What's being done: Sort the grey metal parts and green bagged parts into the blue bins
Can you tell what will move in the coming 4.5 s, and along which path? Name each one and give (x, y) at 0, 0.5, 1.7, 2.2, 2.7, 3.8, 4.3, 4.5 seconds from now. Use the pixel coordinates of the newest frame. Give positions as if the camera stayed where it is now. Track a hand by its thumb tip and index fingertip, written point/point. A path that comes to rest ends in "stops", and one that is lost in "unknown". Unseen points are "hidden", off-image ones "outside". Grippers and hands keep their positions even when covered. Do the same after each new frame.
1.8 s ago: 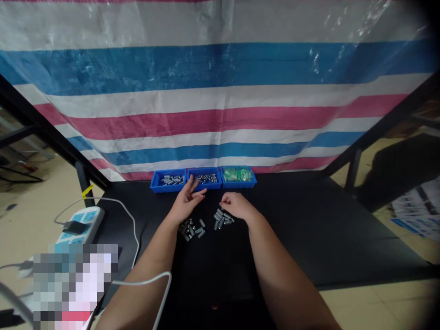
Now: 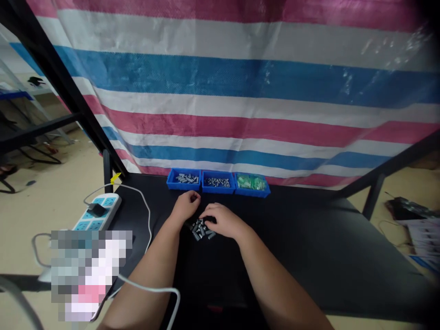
grey metal cylinder: (214, 224) (215, 224) (181, 185) (185, 179) hidden hidden hidden hidden
grey metal cylinder: hidden hidden (189, 225) (189, 225) (189, 225) (191, 224) (186, 205) (189, 198)
small metal nut: (201, 219) (220, 199) (228, 197) (227, 199) (216, 208) hidden hidden hidden
left hand: (199, 200)/(200, 199) (212, 223)/(217, 218) (186, 184)/(184, 193) (185, 179)/(183, 180) (190, 184)/(190, 184) (184, 226)/(191, 224) (188, 209)/(188, 207) (191, 200)/(189, 201)
right hand: (207, 221)/(200, 219) (222, 201)/(219, 200) (228, 197)/(227, 198) (227, 199)/(225, 199) (218, 210)/(214, 209) (221, 194)/(222, 184) (214, 213)/(211, 210) (210, 221)/(207, 219)

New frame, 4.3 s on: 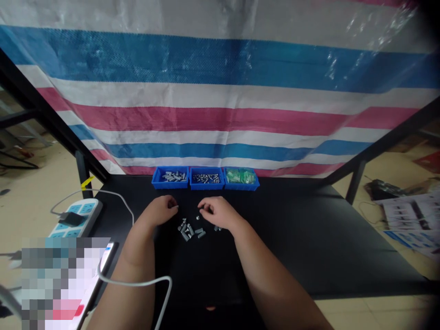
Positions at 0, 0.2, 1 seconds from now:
left hand: (176, 209)/(176, 207) (178, 199)/(177, 200) (163, 186)/(169, 175)
right hand: (202, 211)/(199, 209) (199, 219)/(195, 218) (203, 214)/(201, 215)

